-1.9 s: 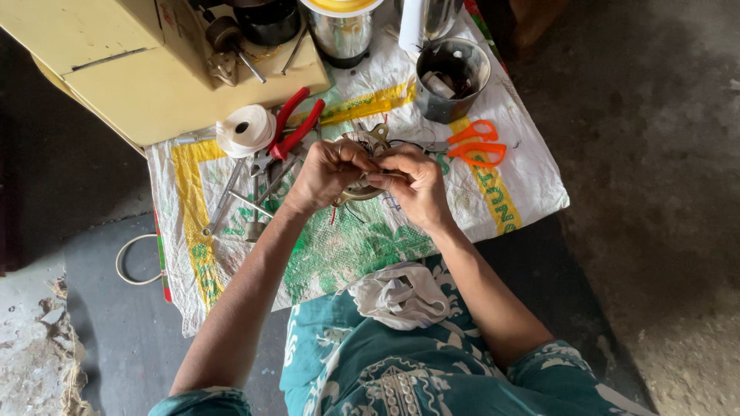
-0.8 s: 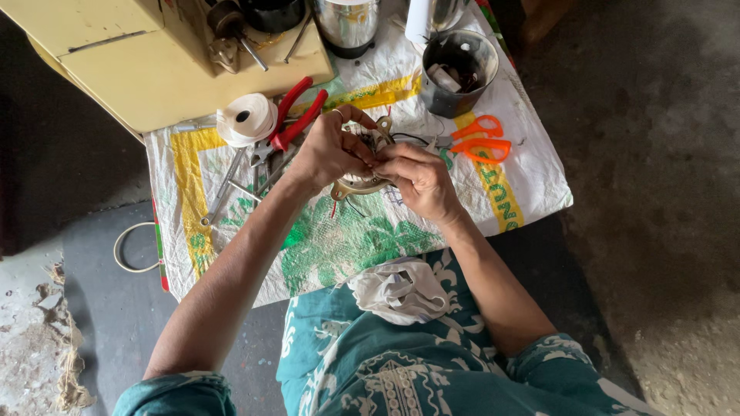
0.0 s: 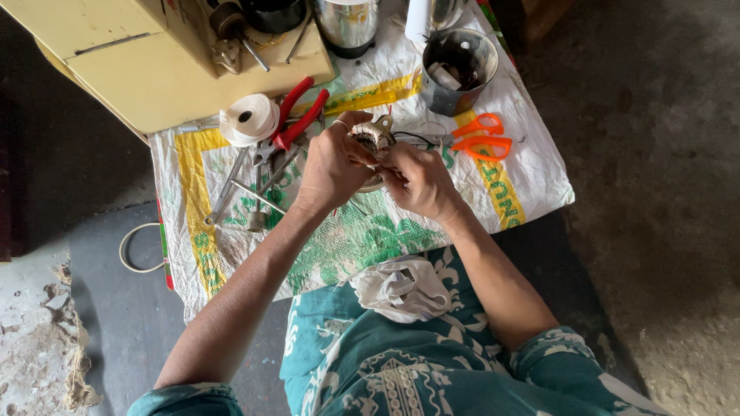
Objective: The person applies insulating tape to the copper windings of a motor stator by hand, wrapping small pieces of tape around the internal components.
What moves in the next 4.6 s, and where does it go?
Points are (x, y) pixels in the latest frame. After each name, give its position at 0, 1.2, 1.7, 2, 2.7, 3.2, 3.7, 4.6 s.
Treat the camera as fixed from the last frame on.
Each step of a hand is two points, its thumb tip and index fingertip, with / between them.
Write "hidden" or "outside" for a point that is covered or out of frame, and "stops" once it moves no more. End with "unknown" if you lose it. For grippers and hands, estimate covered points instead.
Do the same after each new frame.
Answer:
left hand: (374, 168)/(369, 121) (377, 161)/(386, 154) (374, 160)/(380, 154) (380, 165)/(379, 151) (370, 168)/(369, 162) (369, 171)/(366, 165) (368, 161)/(372, 157) (381, 162)/(378, 159)

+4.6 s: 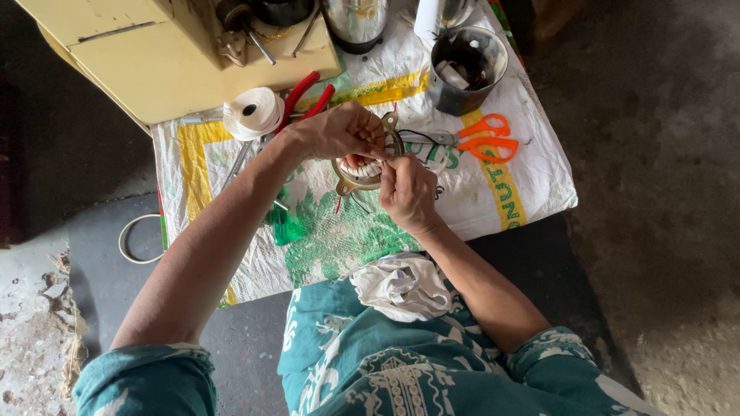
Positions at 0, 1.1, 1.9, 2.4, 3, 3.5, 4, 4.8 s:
short strip of white insulating tape: (384, 159) (381, 162) (391, 171) (386, 175) (382, 174) (379, 173) stops
left hand: (384, 158)/(381, 155) (380, 151)/(374, 152) (376, 149)/(375, 147) (383, 145)/(379, 145) (387, 152)/(385, 146) (402, 186)/(368, 176) (380, 192)/(375, 180) (377, 190)/(381, 200)
right hand: (385, 161)/(392, 166) (388, 160)/(391, 161) (401, 176)/(404, 182) (394, 184)/(396, 188) (380, 194)/(379, 186) (393, 151)/(387, 128) (381, 161)/(377, 152) (371, 150)/(374, 152)

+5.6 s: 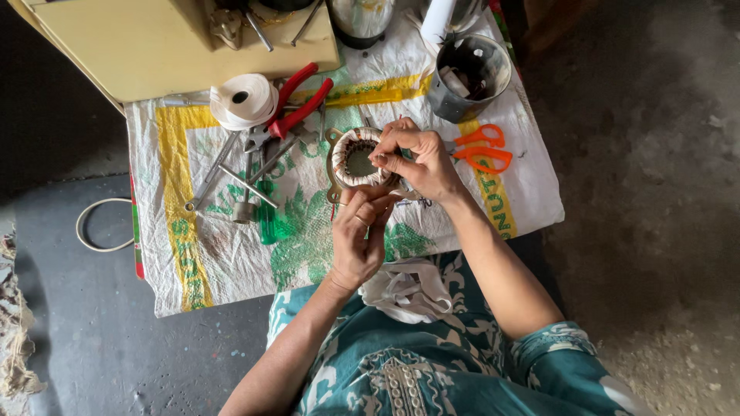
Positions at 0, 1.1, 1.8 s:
left hand: (385, 207)/(389, 197) (361, 174)/(366, 170) (370, 182)/(372, 179)
right hand: (373, 163)/(374, 158) (383, 163)/(382, 158) (392, 162)/(396, 160)

